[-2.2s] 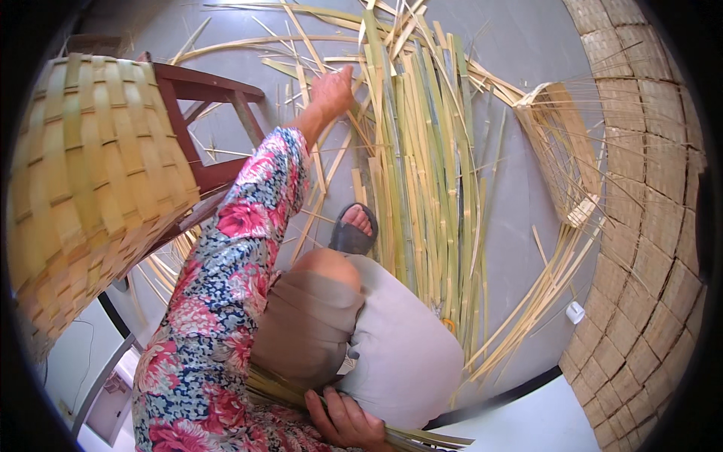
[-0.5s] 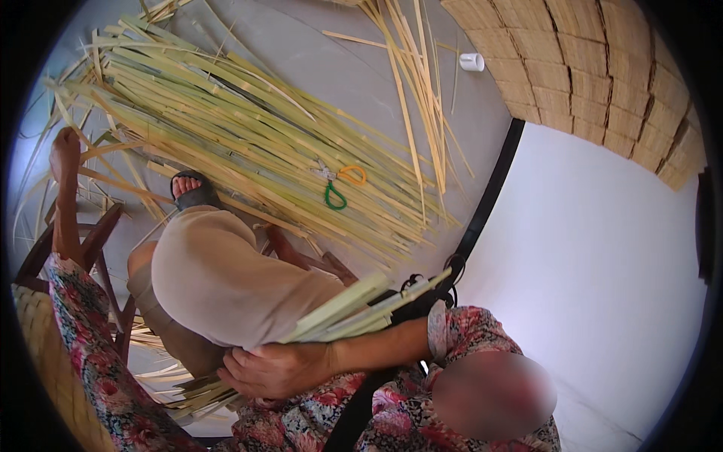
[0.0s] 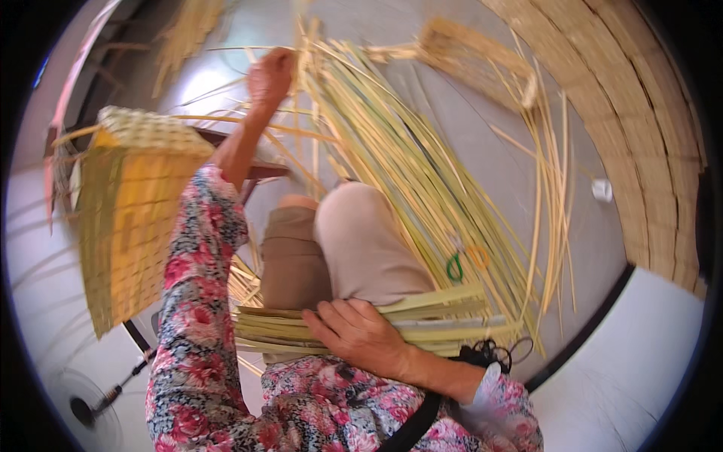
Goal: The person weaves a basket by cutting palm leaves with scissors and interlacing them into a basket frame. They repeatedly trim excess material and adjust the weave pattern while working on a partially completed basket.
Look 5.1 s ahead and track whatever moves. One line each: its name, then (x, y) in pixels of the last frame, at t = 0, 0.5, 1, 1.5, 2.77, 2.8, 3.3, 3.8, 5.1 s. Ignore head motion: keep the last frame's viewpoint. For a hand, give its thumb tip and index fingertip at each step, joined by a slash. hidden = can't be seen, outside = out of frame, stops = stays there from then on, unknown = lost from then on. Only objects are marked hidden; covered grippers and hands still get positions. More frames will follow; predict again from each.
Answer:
bundle of green strips: (361, 325) (362, 302) (326, 300) (322, 301) (337, 271) (337, 271) (335, 271) (332, 265) (244, 286)
left hand: (280, 57)/(280, 56) (316, 90)/(317, 75) (235, 218)/(230, 217) (247, 227)/(249, 226) (328, 64)/(324, 62) (323, 65)/(319, 63) (310, 64)/(308, 64) (311, 67)/(306, 68) (203, 191)/(203, 193)
right hand: (330, 338)/(313, 314) (347, 304)/(329, 277) (349, 295)/(330, 270) (352, 299)/(331, 275) (355, 280)/(355, 251) (358, 280)/(358, 252) (359, 277)/(359, 252) (355, 269)/(357, 243) (282, 263)/(257, 246)

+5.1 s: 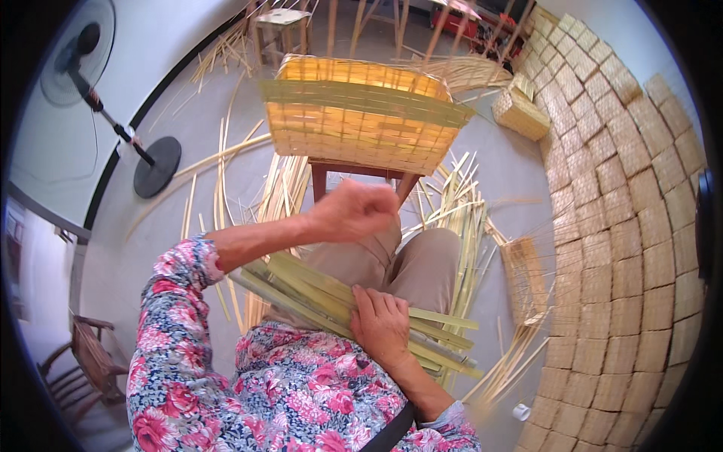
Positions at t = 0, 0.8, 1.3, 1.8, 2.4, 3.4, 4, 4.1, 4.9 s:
bundle of green strips: (345, 310) (335, 247) stops
left hand: (391, 217)/(391, 218) (366, 87)/(364, 87) (376, 107)/(376, 106) (382, 107)/(377, 105) (387, 107)/(382, 111) (388, 112)/(388, 113) (399, 107)/(397, 100) (395, 106)/(396, 89) (322, 215)/(322, 216)
right hand: (356, 312)/(360, 286) (379, 113)/(382, 95) (390, 128)/(392, 126) (389, 126)/(395, 124) (388, 127)/(396, 119) (395, 130)/(404, 122) (401, 123)/(407, 112) (402, 124)/(406, 108) (446, 270)/(449, 272)

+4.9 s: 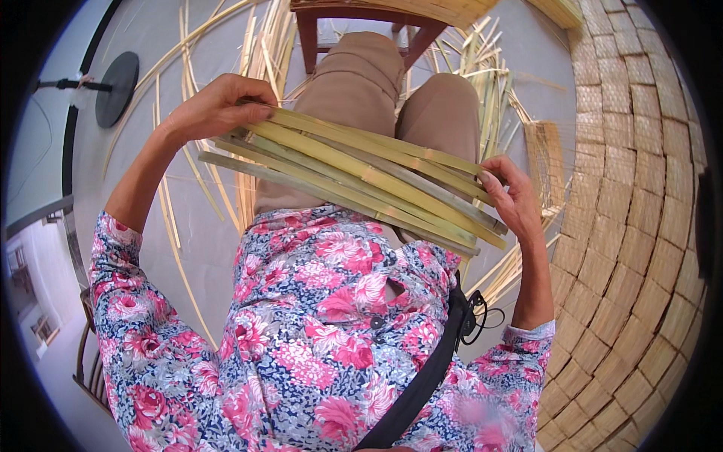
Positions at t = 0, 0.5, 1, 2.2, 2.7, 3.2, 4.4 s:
flat green strip: (378, 138) (385, 104) outside (622, 22) (631, 27) (637, 33) hidden
left hand: (270, 113)/(271, 113) (268, 68)/(274, 68) outside unknown
right hand: (483, 173)/(485, 174) (496, 153)/(494, 159) (537, 115)/(531, 110) outside outside outside outside

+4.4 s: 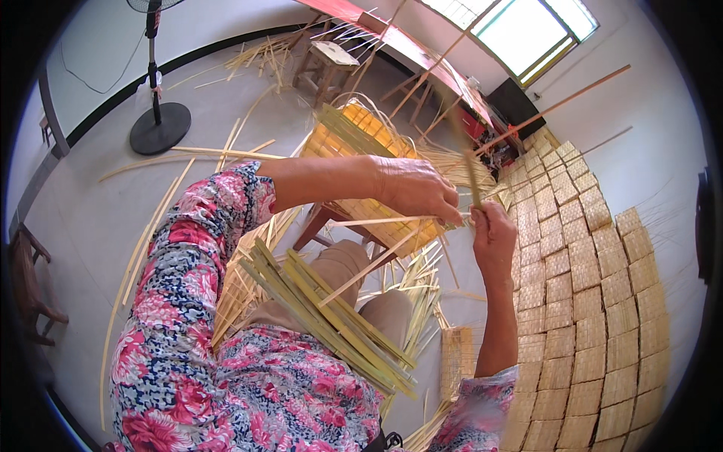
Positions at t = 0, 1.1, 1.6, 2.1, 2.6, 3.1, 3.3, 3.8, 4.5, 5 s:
flat green strip: (465, 153) (414, 149) (421, 157) (409, 156) (413, 154) hidden hidden hidden hidden hidden
flat yellow-green strip: (345, 316) (345, 316) (345, 316) (345, 316) (345, 316) (345, 316) (345, 316) (345, 316) (345, 335) (352, 331)
left hand: (435, 217)/(458, 223) (381, 149)/(409, 134) (379, 153)/(409, 140) (383, 157)/(411, 148) (364, 144)/(384, 131) (331, 173)/(362, 146) (275, 249)/(293, 239) (252, 279)/(275, 265) (267, 239)/(272, 237) (286, 261)/(306, 243)
right hand: (479, 212)/(479, 209) (475, 216)/(468, 209) (477, 217)/(470, 212) (480, 225)/(476, 219) (482, 220)/(479, 213) (477, 237)/(475, 230) (446, 338)/(443, 335) (381, 391)/(389, 380) (419, 398)/(413, 401) (436, 395)/(432, 398)

